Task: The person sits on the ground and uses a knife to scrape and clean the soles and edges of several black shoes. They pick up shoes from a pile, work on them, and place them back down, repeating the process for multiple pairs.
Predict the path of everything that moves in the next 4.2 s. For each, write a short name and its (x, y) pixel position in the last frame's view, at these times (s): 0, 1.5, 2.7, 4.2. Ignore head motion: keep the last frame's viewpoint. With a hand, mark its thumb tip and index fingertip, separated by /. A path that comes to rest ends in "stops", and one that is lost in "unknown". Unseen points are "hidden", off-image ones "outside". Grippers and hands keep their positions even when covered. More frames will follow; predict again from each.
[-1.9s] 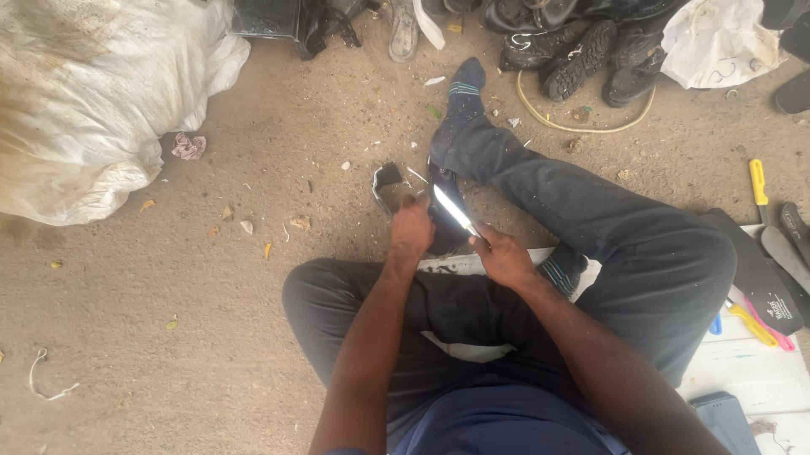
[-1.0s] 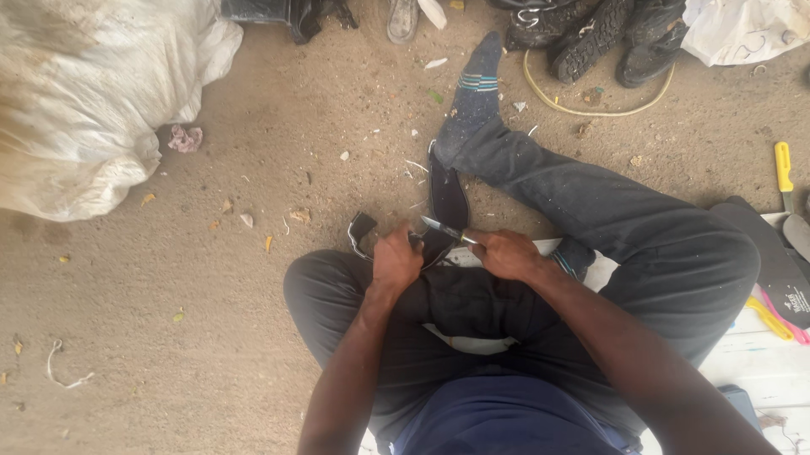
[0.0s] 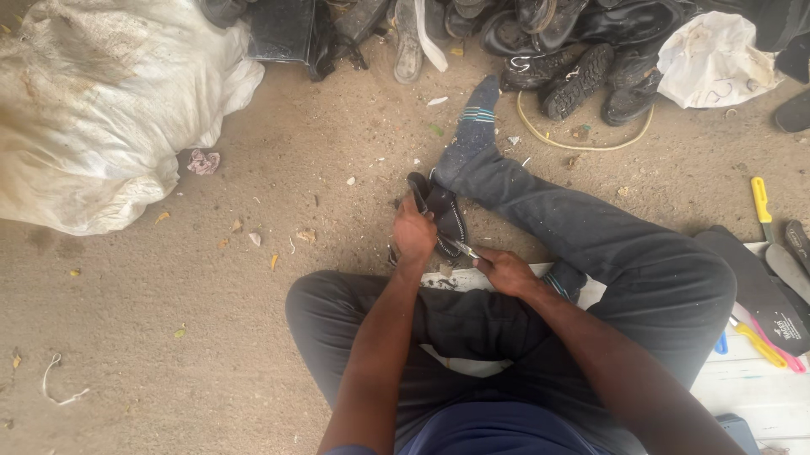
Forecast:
knife with steel blade: (466, 250) (481, 227) (451, 270) (459, 218)
black shoe sole: (447, 217) (356, 218) hidden hidden
black lace-up shoe: hidden hidden (407, 173) (418, 188)
left hand: (432, 213)/(411, 191) (332, 224)/(329, 220) (402, 213)/(401, 186) (421, 220)/(421, 206)
right hand: (474, 261)/(472, 250) (486, 245)/(489, 226) (460, 278)/(456, 266) (472, 237)/(472, 221)

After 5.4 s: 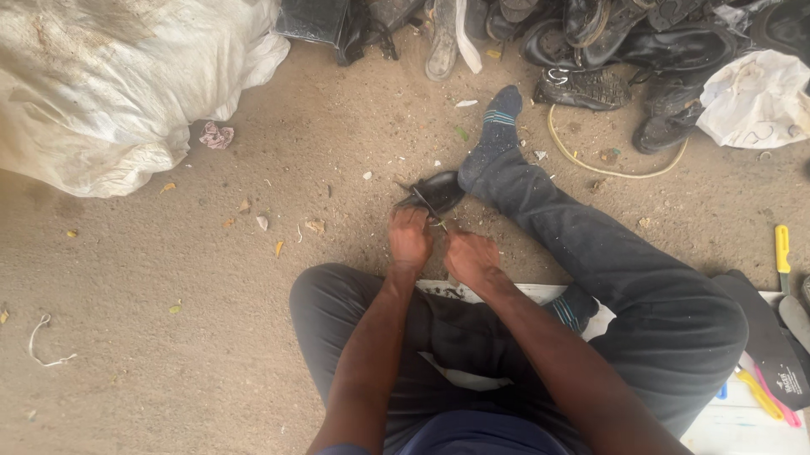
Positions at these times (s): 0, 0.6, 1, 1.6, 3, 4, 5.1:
knife with steel blade: (442, 225) (437, 227) (433, 222) (429, 263) (481, 258) (464, 271) (493, 254)
black lace-up shoe: (432, 197) (433, 197) (433, 196) (432, 199) (448, 204) (450, 209) (443, 219)
left hand: (426, 222)/(427, 212) (421, 210)/(420, 206) (422, 209)/(419, 205) (424, 212)/(419, 209) (474, 229)/(470, 226) (472, 222)/(470, 221) (478, 242)/(478, 229)
right hand: (447, 242)/(451, 228) (445, 246)/(450, 230) (438, 239)/(438, 242) (428, 272)/(424, 270) (484, 272)/(489, 283) (461, 279)/(465, 273) (497, 271)/(500, 260)

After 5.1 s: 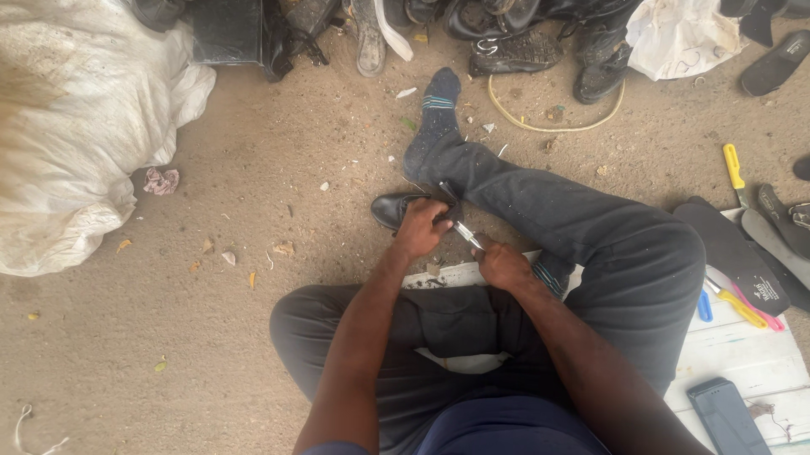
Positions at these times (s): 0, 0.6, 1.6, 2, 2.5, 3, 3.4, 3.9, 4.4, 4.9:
knife with steel blade: (467, 234) (461, 238) (451, 231) (448, 236) (450, 248) (450, 241) (440, 260) (433, 281) (451, 275) (460, 246)
left hand: (450, 226)/(447, 212) (450, 211)/(444, 202) (434, 206)/(426, 198) (433, 206)/(426, 198) (431, 199)/(426, 194) (417, 191)/(413, 186) (408, 193)/(400, 190) (399, 190)/(392, 186) (439, 216)/(401, 197) (435, 209)/(411, 204)
right hand: (475, 249)/(476, 238) (469, 256)/(470, 249) (458, 248)/(458, 233) (453, 253)/(455, 242) (453, 262)/(455, 240) (455, 256)/(452, 235) (444, 273)/(445, 270) (437, 300)/(440, 286) (451, 288)/(451, 281) (467, 260)/(471, 264)

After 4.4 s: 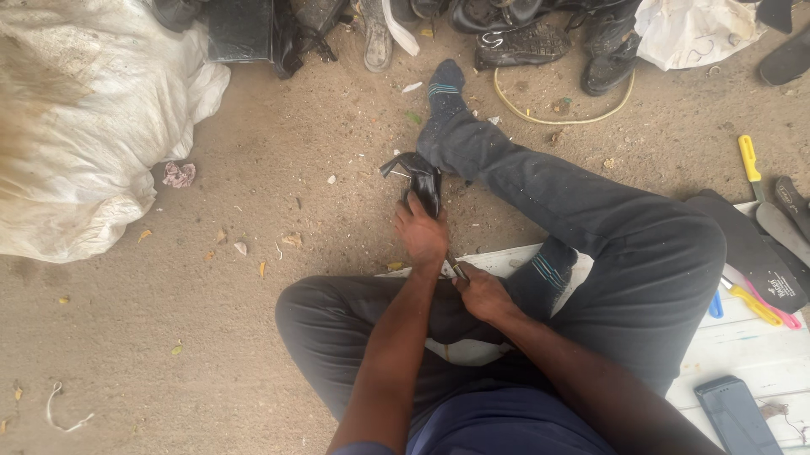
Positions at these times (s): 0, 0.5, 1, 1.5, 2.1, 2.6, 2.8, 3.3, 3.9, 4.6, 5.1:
knife with steel blade: (456, 268) (465, 239) (455, 235) (452, 251) (448, 251) (448, 208) (434, 196) (452, 218) (452, 233) (478, 229) (462, 226)
black lace-up shoe: (424, 196) (428, 199) (430, 199) (437, 203) (443, 202) (439, 205) stops
black leather shoe upper: hidden hidden hidden hidden (406, 206) (402, 209) (403, 207) (407, 213) (404, 227) (363, 214) (401, 223)
left hand: (444, 209)/(406, 190) (439, 202)/(416, 197) (443, 207)/(419, 200) (423, 202)/(422, 205) (392, 208)/(403, 204) (426, 205)/(407, 196) (425, 207)/(411, 197) (424, 210)/(411, 200) (419, 224)/(405, 215) (376, 206)/(358, 214) (422, 206)/(412, 203)
right hand: (454, 281)/(456, 274) (471, 252)/(475, 257) (453, 242)/(455, 250) (449, 263)/(455, 248) (449, 270)/(460, 249) (451, 218)/(448, 194) (442, 209)/(439, 186) (466, 234)/(463, 213) (460, 245)/(457, 228) (489, 243)/(488, 232) (473, 238)/(470, 223)

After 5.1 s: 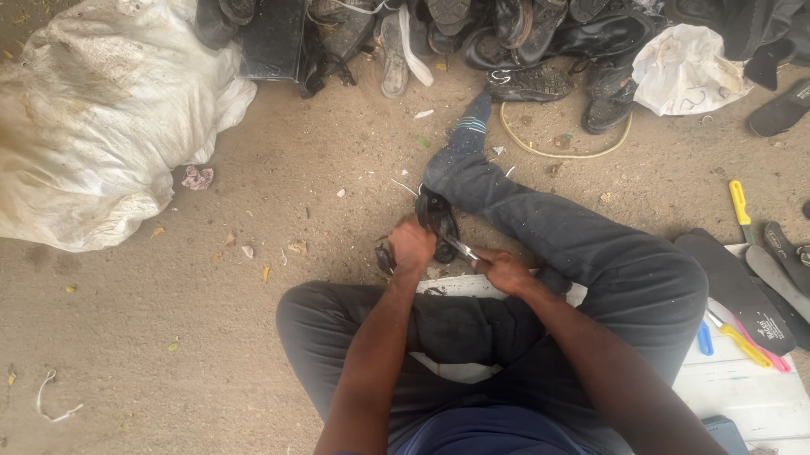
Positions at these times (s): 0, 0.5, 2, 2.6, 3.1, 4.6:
knife with steel blade: (463, 249) (461, 261) (462, 248) (445, 276) (438, 278) (467, 222)
black lace-up shoe: (439, 225) (439, 225) (156, 103) hidden hidden hidden
black leather shoe upper: (404, 241) (314, 180) hidden hidden hidden hidden
dusty black shoe: (494, 49) (494, 49) (494, 49) (494, 49) (485, 60) (421, 206)
left hand: (426, 227)/(416, 223) (308, 176)/(294, 184) (185, 163)/(178, 169) (461, 89)/(447, 89) (455, 81)/(449, 94) (410, 222)/(398, 210)
right hand: (472, 261)/(471, 247) (474, 280)/(473, 259) (473, 269)/(473, 247) (458, 297)/(456, 274) (449, 298)/(447, 276) (477, 256)/(483, 230)

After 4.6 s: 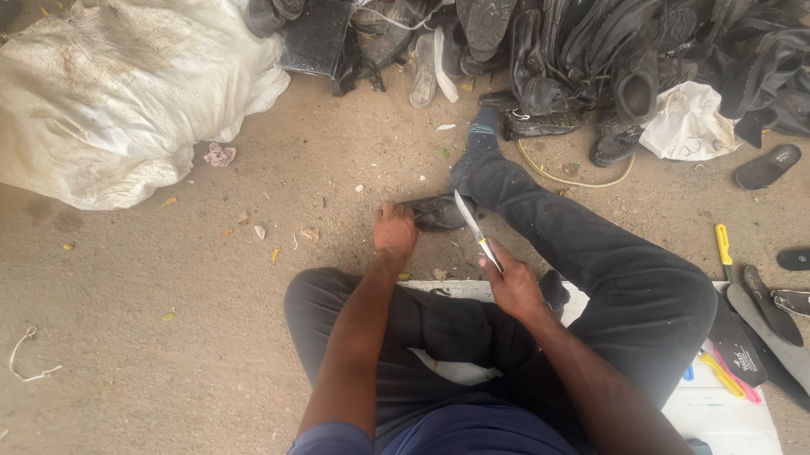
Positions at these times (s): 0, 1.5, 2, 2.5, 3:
knife with steel blade: (477, 233) (457, 255) (444, 251) (441, 253) (434, 259)
left hand: (419, 228)/(408, 216) (419, 236)/(421, 227) stops
right hand: (484, 265)/(491, 242) (466, 277)/(468, 257) (451, 270)/(453, 251) (444, 263)/(445, 250) (438, 273)/(432, 267)

